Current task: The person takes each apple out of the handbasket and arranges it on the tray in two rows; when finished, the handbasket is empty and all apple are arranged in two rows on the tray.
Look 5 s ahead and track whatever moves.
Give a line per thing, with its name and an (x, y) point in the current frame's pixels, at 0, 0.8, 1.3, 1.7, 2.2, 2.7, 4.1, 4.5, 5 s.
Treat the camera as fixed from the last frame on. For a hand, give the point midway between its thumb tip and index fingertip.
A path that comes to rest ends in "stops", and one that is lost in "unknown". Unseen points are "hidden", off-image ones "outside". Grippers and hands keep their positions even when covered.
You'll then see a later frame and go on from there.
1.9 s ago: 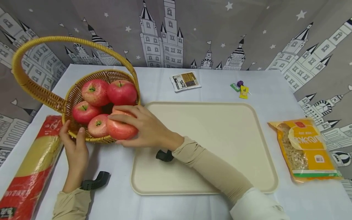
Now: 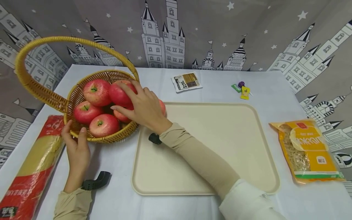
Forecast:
red apple: (123, 94) (123, 104) (171, 102) (186, 108) stops
red apple: (98, 92) (98, 92) (98, 92) (98, 92) (98, 92) (98, 92) (99, 96) (115, 103) (196, 105)
right hand: (108, 96) (113, 106) (162, 107) (177, 110) (179, 109) (174, 104) (85, 96) (104, 105) (187, 107)

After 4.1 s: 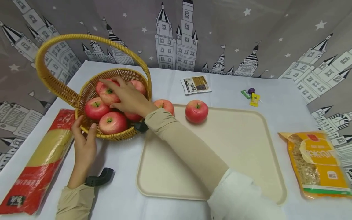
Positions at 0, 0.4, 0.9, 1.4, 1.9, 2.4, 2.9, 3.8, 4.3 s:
red apple: (112, 94) (128, 101) (208, 109) (235, 117) (227, 117) stops
right hand: (99, 93) (118, 103) (198, 110) (228, 116) (221, 115) (196, 109) (128, 112) (98, 121) (104, 120)

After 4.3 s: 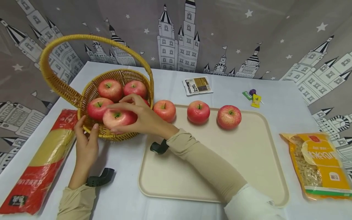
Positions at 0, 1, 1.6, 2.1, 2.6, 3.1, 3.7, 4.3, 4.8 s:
red apple: (119, 119) (255, 104) (264, 121) stops
red apple: (138, 109) (138, 109) (138, 109) (138, 109) (138, 109) (138, 109) (135, 110) (132, 110) (150, 139)
right hand: (106, 120) (247, 101) (258, 115) (250, 104) (169, 108) (115, 115) (120, 108) (119, 112) (135, 145)

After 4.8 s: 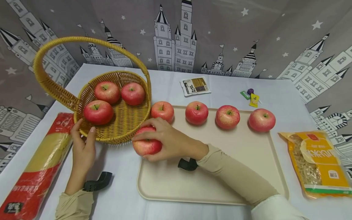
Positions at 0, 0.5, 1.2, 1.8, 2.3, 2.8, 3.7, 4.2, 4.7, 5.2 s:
red apple: (147, 142) (152, 163) stops
red apple: (98, 112) (98, 112) (98, 112) (98, 112) (97, 117) (111, 121) (192, 163) (193, 168) stops
right hand: (133, 148) (139, 170) (130, 135) (96, 92) (90, 112) (98, 117) (181, 163) (184, 169) (184, 148) (138, 111)

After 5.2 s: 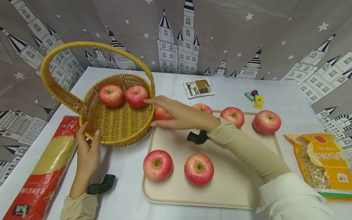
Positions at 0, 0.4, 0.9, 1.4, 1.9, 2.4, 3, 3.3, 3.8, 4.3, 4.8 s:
red apple: (137, 97) (134, 97) (132, 97) (128, 106) (157, 114) (233, 162) (239, 172) stops
right hand: (143, 113) (111, 94) (119, 93) (114, 100) (145, 116) (222, 162) (229, 175) (234, 165) (210, 141) (137, 111) (106, 87)

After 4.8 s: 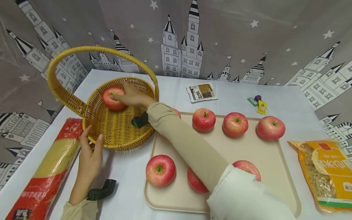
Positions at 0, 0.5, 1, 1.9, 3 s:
red apple: (114, 99) (107, 106) (112, 134) (187, 131) (288, 182)
right hand: (111, 90) (102, 99) (97, 131) (176, 133) (277, 176)

